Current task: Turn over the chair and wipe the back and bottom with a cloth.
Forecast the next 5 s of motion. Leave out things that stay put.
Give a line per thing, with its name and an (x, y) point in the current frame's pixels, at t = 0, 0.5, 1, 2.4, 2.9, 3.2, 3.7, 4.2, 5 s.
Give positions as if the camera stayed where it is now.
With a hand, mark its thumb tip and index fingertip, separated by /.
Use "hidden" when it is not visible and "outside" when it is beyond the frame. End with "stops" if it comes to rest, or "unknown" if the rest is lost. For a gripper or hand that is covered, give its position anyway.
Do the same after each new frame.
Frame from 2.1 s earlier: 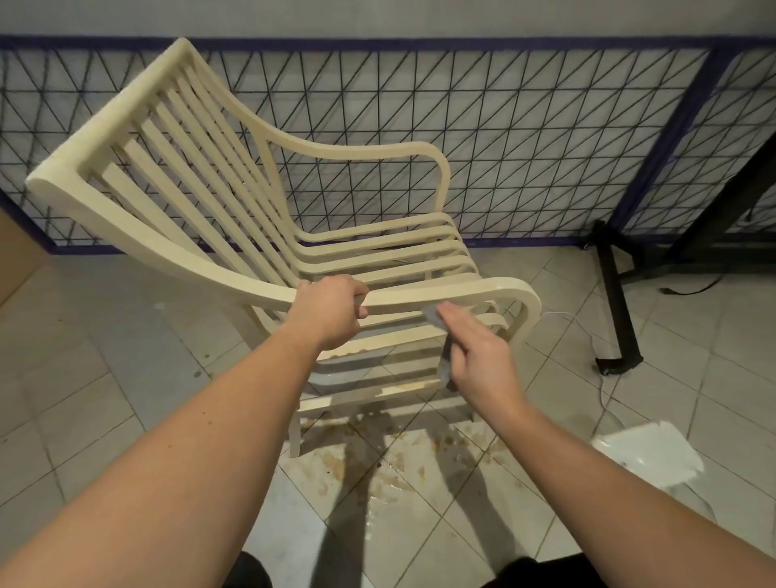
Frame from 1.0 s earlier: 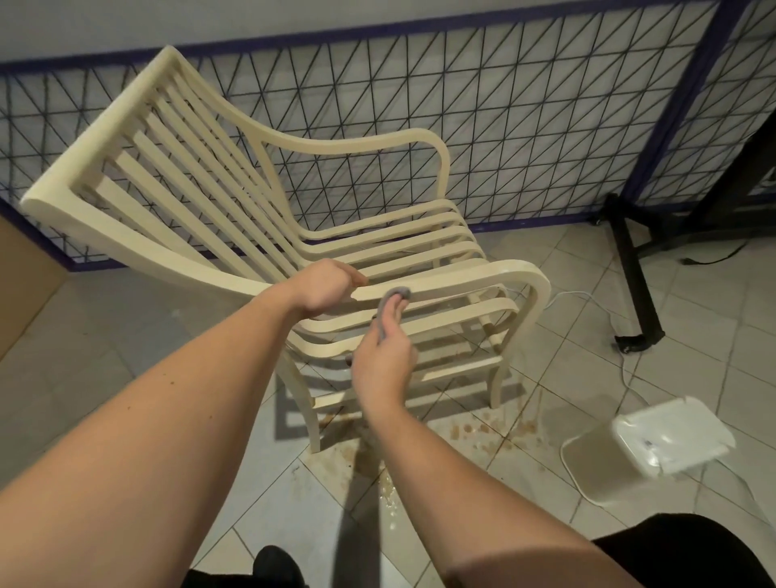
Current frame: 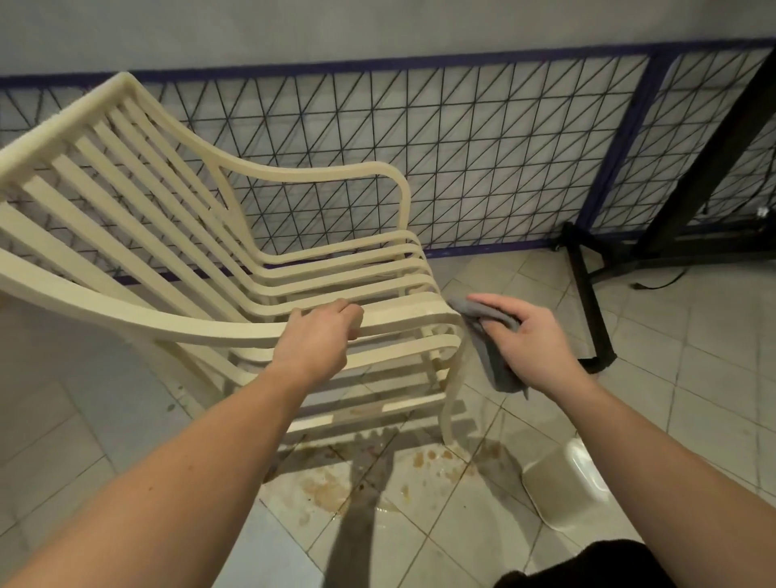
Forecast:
grey cleaning cloth: (491, 346) (380, 324) (370, 322) (450, 343) (451, 301) (455, 354) (458, 407) (400, 332) (431, 366)
left hand: (327, 332)/(354, 329) (334, 325)/(338, 342) (332, 327)/(343, 343) (375, 322)/(379, 330) (391, 301)/(389, 309) (392, 297)/(393, 307) (391, 307)/(399, 308) (390, 330)/(390, 342) (391, 331)/(398, 336)
right hand: (486, 316)/(467, 297) (403, 348)/(379, 325) (395, 327)/(375, 308) (457, 356)/(454, 331) (457, 323)/(470, 298) (456, 362)/(465, 354) (475, 390)/(478, 378) (424, 347)/(412, 319) (434, 380)/(437, 356)

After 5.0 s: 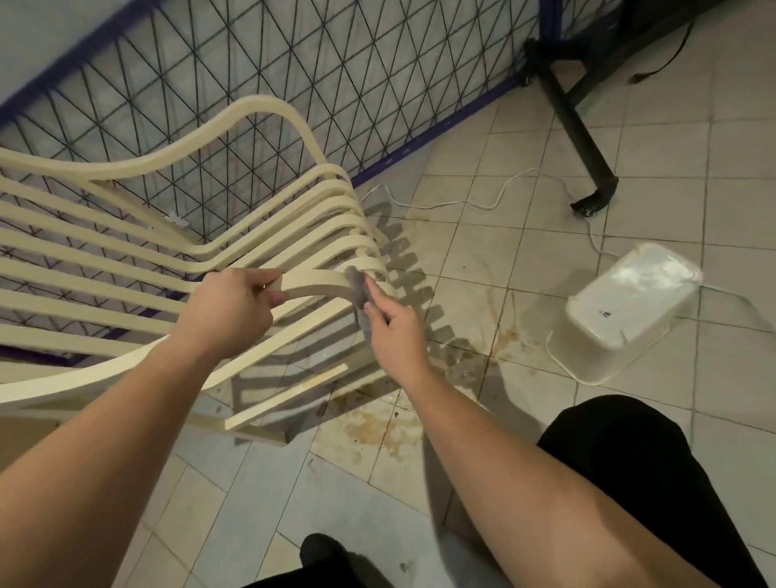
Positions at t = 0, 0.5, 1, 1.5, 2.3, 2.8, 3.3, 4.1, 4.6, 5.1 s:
grey cleaning cloth: (359, 297) (381, 315) (378, 306) (380, 313) (327, 414) (284, 381) (277, 402) (174, 427) (200, 414) (224, 407)
left hand: (279, 286)/(286, 289) (280, 288)/(279, 299) (285, 279)/(286, 286) (279, 265)/(281, 269) (236, 462)/(233, 441) (205, 429)/(212, 407) (208, 430)/(211, 403) (212, 445)/(219, 427) (204, 453)/(210, 417) (202, 453)/(204, 416)
right hand: (367, 310)/(364, 283) (373, 324)/(380, 317) (374, 309)/(379, 298) (376, 296)/(384, 285) (333, 417)/(312, 412) (256, 405)/(243, 401) (240, 414)/(226, 399) (174, 416)/(161, 393) (202, 405)/(190, 394) (237, 407)/(218, 398)

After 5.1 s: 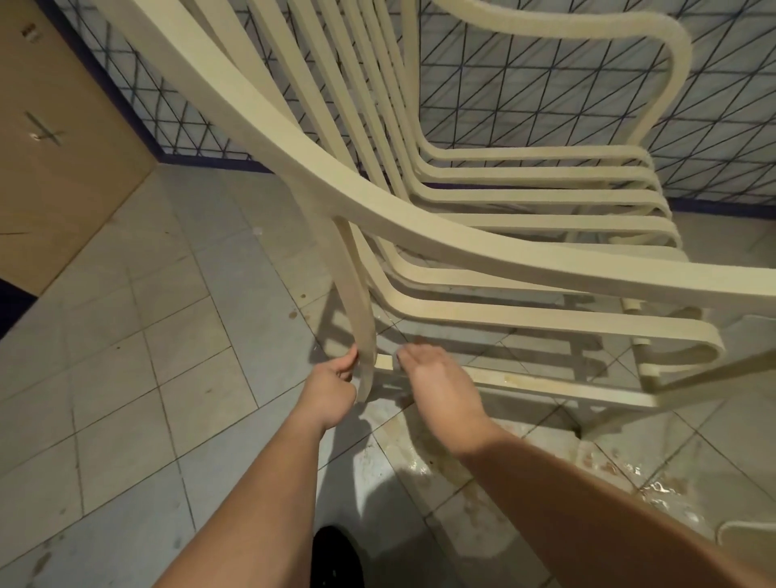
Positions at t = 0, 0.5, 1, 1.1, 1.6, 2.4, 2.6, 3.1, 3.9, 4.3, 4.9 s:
grey cleaning cloth: (399, 363) (466, 402) (462, 397) (437, 390) (469, 390) (469, 380) (513, 380) (571, 444) (577, 384) (586, 368) (606, 395)
left hand: (339, 393)/(354, 347) (350, 384)/(354, 346) (349, 384)/(359, 347) (349, 383)/(358, 347) (385, 392)/(389, 405) (416, 417)/(420, 360) (413, 416)/(421, 361) (423, 408)/(424, 363) (461, 427)/(493, 372) (466, 430)/(494, 373) (467, 430)/(494, 373)
right hand: (417, 376)/(397, 346) (421, 385)/(399, 342) (409, 378)/(385, 351) (399, 383)/(377, 342) (491, 387)/(462, 347) (498, 406)/(460, 362) (533, 396)/(502, 358) (587, 410)/(568, 407) (601, 412)/(583, 365) (615, 400)/(597, 351) (629, 434)/(630, 371)

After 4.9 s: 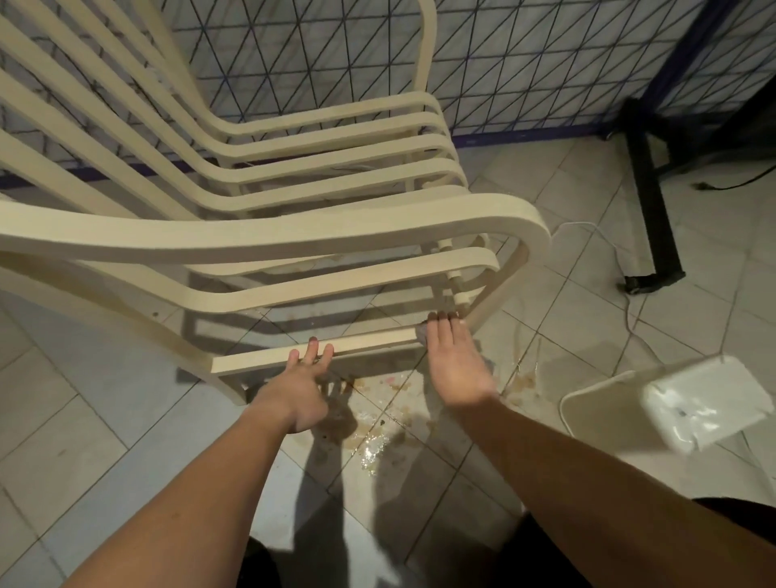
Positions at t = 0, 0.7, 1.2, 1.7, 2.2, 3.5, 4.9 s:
grey cleaning cloth: (424, 332) (449, 319) (454, 346) (346, 373) (406, 360) (366, 356) (433, 332)
left hand: (308, 404)/(330, 342) (306, 404)/(331, 342) (303, 406)/(331, 343) (301, 400)/(329, 340) (266, 398)/(307, 359) (161, 373)/(185, 350) (347, 394)/(344, 330)
right hand: (448, 360)/(437, 306) (461, 348)/(443, 315) (464, 362)/(458, 324) (366, 369)/(358, 364) (424, 357)/(416, 350) (347, 375)/(328, 329) (423, 349)/(415, 305)

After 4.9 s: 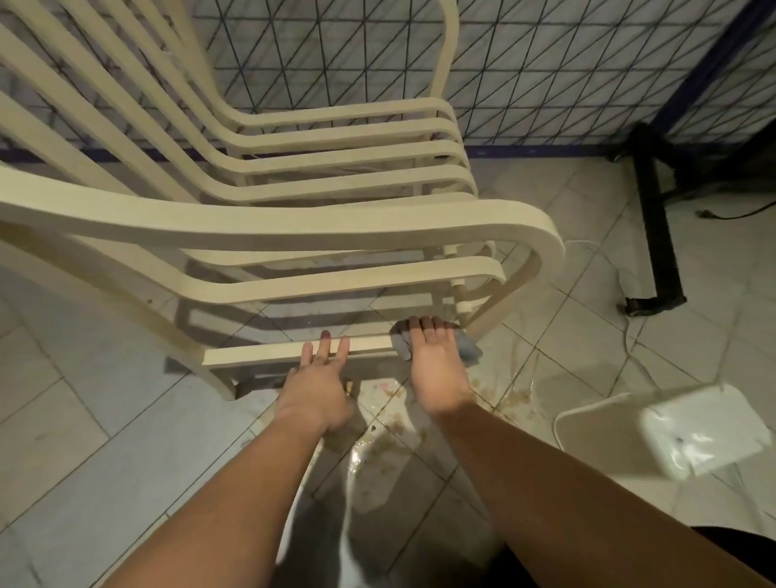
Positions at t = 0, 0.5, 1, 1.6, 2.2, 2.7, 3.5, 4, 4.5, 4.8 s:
grey cleaning cloth: (434, 339) (475, 337) (474, 355) (528, 340) (502, 272) (555, 311) (399, 301) (499, 338) (505, 395) (516, 403)
left hand: (342, 397)/(343, 331) (331, 402)/(344, 331) (326, 405)/(344, 333) (329, 404)/(345, 335) (329, 409)/(344, 337) (378, 198)/(406, 149) (354, 206)/(356, 244) (374, 198)/(387, 173) (478, 341)/(475, 318) (538, 298)/(513, 299)
right hand: (423, 356)/(417, 310) (444, 317)/(443, 298) (445, 354)/(453, 328) (484, 345)/(474, 310) (514, 324)/(499, 297) (578, 280)/(598, 256) (442, 262)/(455, 254) (503, 313)/(498, 300) (495, 386)/(513, 382) (508, 395)/(515, 399)

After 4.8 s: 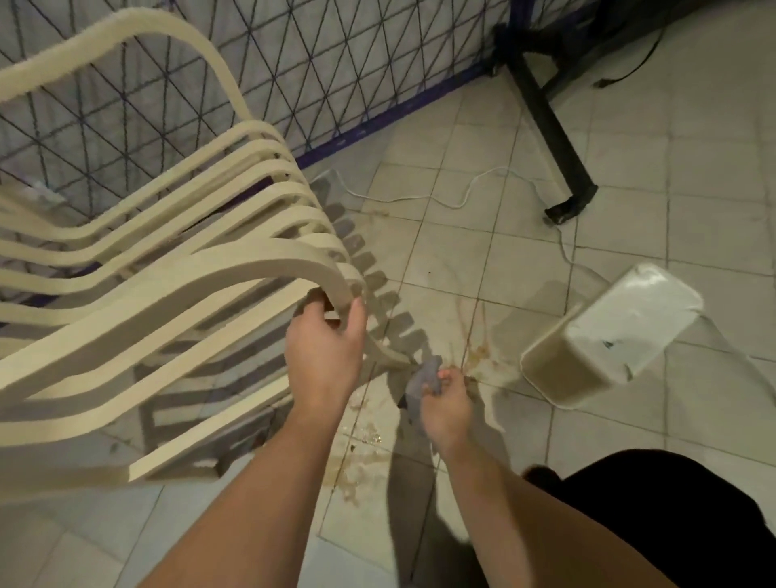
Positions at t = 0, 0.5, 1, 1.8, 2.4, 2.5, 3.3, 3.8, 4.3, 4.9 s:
grey cleaning cloth: (422, 388) (407, 431) (347, 429) (356, 428) (364, 415) (370, 426) (320, 422) (340, 413) (380, 362) (328, 384)
left hand: (362, 294)/(348, 304) (311, 417)/(301, 398) (275, 433)/(279, 445) (282, 426)/(287, 440) (284, 432)/(288, 436) (285, 432)/(289, 436) (285, 429)/(289, 438) (276, 430)/(290, 419) (298, 393)/(302, 360) (225, 479)/(242, 408)
right hand: (416, 382)/(416, 386) (415, 424)/(414, 408) (359, 437)/(353, 410) (358, 449)/(354, 423) (370, 429)/(362, 402) (377, 425)/(368, 409) (330, 438)/(312, 443) (350, 404)/(336, 402) (390, 351)/(381, 345) (345, 377)/(348, 370)

